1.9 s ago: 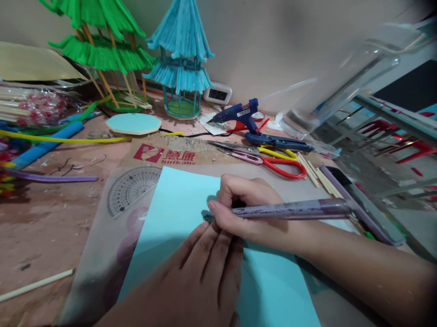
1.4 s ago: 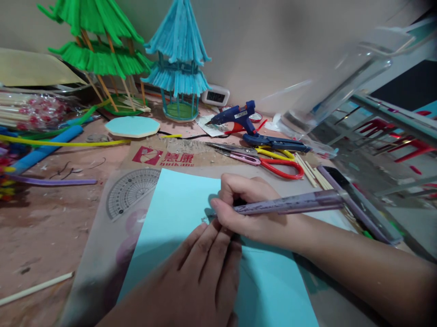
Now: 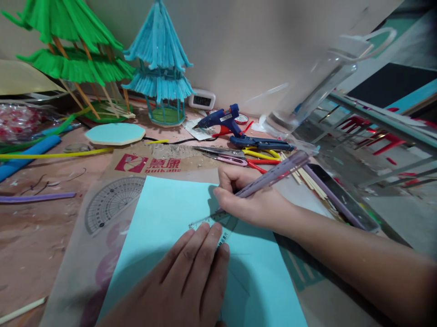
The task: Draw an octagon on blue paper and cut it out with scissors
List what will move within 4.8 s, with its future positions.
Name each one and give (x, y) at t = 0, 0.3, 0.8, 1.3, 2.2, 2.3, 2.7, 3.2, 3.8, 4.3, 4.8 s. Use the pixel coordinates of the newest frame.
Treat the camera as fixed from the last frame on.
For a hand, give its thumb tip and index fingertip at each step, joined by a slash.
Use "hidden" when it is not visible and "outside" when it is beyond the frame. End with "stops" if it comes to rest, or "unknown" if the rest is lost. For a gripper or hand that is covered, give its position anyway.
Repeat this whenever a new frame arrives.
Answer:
purple mechanical pencil: (263, 183) (262, 186) (261, 185) (254, 166) (292, 317) (285, 313) (278, 304) outside (285, 319) (282, 305) (298, 300)
clear triangle ruler: (218, 229) (218, 229) (218, 229) (228, 249) (222, 288) (220, 287) (216, 289) (216, 311) (225, 282) (233, 287) (234, 282)
light blue paper sheet: (201, 254) (201, 254) (201, 254) (201, 254) (199, 236) (196, 237) (192, 252) (188, 259) (192, 255) (193, 252) (190, 257)
left hand: (211, 294)/(223, 248) (209, 286)/(224, 248) (209, 286)/(223, 248) (232, 326)/(231, 287) (179, 202)/(178, 178) (176, 198)/(176, 176) (164, 201)/(154, 193) (178, 205)/(175, 192) (173, 202)/(170, 193) (173, 202)/(169, 194) (172, 208)/(173, 198)
right hand: (216, 194)/(235, 198) (214, 197)/(234, 201) (216, 196)/(235, 198) (213, 176)/(233, 179) (245, 308)/(245, 289) (243, 308)/(243, 288) (239, 301)/(236, 275) outside/(233, 304) (248, 311)/(241, 275) (247, 317)/(241, 269) (255, 301)/(244, 264)

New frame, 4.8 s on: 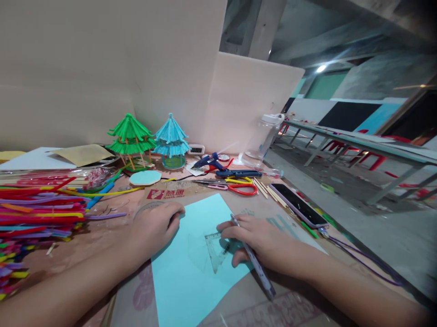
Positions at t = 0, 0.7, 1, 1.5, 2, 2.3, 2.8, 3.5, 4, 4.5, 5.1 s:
purple mechanical pencil: (251, 254) (247, 276) (245, 265) (243, 261) (245, 252) (250, 254) (246, 243) (243, 237) stops
clear triangle ruler: (216, 249) (213, 246) (208, 241) (206, 240) (209, 235) (210, 230) (209, 226) stops
left hand: (180, 218)/(181, 213) (183, 219)/(181, 215) (182, 220)/(180, 214) (177, 225)/(181, 225) (214, 266)/(218, 247) (215, 263)/(217, 243) (215, 262)/(216, 243) (216, 267)/(218, 243) stops
right hand: (228, 259)/(223, 242) (229, 250)/(217, 248) (228, 244)/(216, 241) (224, 242)/(217, 243) (228, 240)/(225, 241) (231, 245)/(224, 243) (233, 231)/(226, 233) (232, 232)/(223, 230) stops

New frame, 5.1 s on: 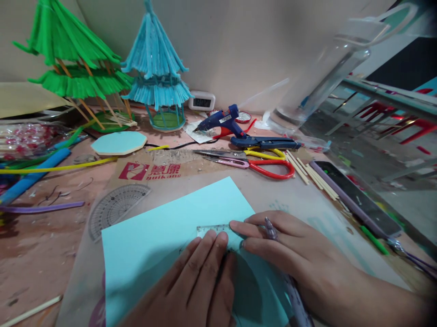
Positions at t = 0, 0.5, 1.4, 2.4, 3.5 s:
purple mechanical pencil: (286, 273) (287, 276) (288, 277) (248, 197) (245, 199)
right hand: (262, 258)/(244, 248) (263, 257)/(243, 247) (265, 259)/(243, 250) (186, 225)/(218, 216) (189, 217)/(216, 217)

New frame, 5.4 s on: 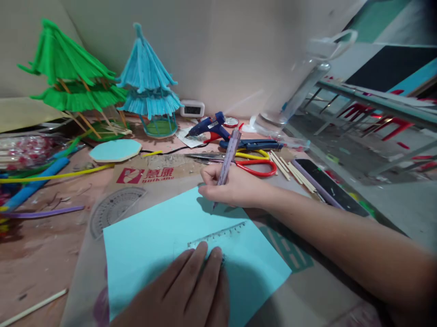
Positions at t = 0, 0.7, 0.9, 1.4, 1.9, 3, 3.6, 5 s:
purple mechanical pencil: (227, 164) (311, 221) (301, 291) (262, 307) (261, 306) (263, 312) (264, 253) (279, 246)
clear triangle ruler: (216, 244) (223, 275) (200, 290) (221, 286) (219, 288) (221, 288) (238, 248) (222, 242)
light blue paper sheet: (190, 257) (190, 257) (190, 257) (203, 253) (202, 248) (198, 267) (205, 254) (203, 269)
left hand: (217, 310)/(224, 281) (200, 267)/(205, 258) (168, 209)/(166, 197) (174, 223)/(170, 205) (187, 224)/(189, 196) (197, 219)/(202, 186) (158, 238)/(188, 226) (247, 309)/(240, 257)
right hand: (199, 193)/(216, 190) (256, 186)/(235, 198) (235, 243)/(233, 235) (225, 304)/(221, 272) (224, 303)/(218, 278) (223, 305)/(217, 281) (235, 239)/(234, 220) (237, 218)/(234, 213)

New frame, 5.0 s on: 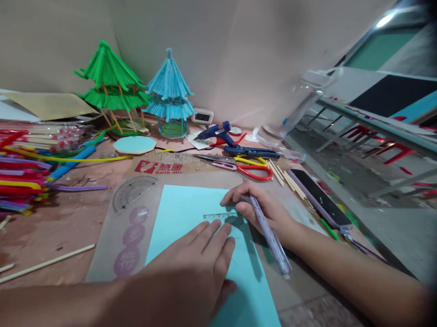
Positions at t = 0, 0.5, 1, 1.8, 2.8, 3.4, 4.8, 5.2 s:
purple mechanical pencil: (266, 229) (261, 233) (283, 191) (293, 181) (252, 197) stops
clear triangle ruler: (221, 225) (212, 221) (214, 218) (228, 213) stops
left hand: (236, 275)/(234, 240) (223, 263)/(223, 236) (221, 260)/(223, 234) (225, 240)/(236, 241) (228, 247)/(229, 252) stops
right hand: (234, 205)/(232, 204) (233, 218)/(233, 214) (266, 181)/(241, 183) (337, 96)/(317, 180) (268, 125)/(285, 161) (271, 124)/(286, 162) stops

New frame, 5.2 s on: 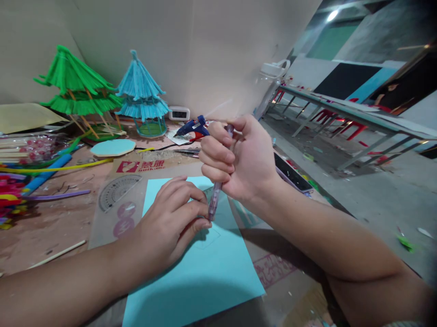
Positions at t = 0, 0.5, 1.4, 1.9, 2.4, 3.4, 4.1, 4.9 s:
purple mechanical pencil: (221, 173) (220, 174) (226, 138) (212, 171) (213, 172) (209, 171) (209, 174) (214, 176)
clear triangle ruler: (209, 195) (209, 195) (207, 195) (201, 206) (201, 207) stops
left hand: (205, 217)/(208, 221) (205, 218)/(207, 222) (212, 230)/(215, 226) (212, 232)/(205, 212) (205, 233)/(205, 211) (204, 233)/(205, 211) stops
right hand: (225, 112)/(238, 141) (225, 112)/(238, 141) (226, 102)/(200, 149) (208, 165)/(196, 176) (207, 167)/(196, 180) (204, 166)/(191, 179) (206, 169)/(191, 180) (201, 171)/(191, 178)

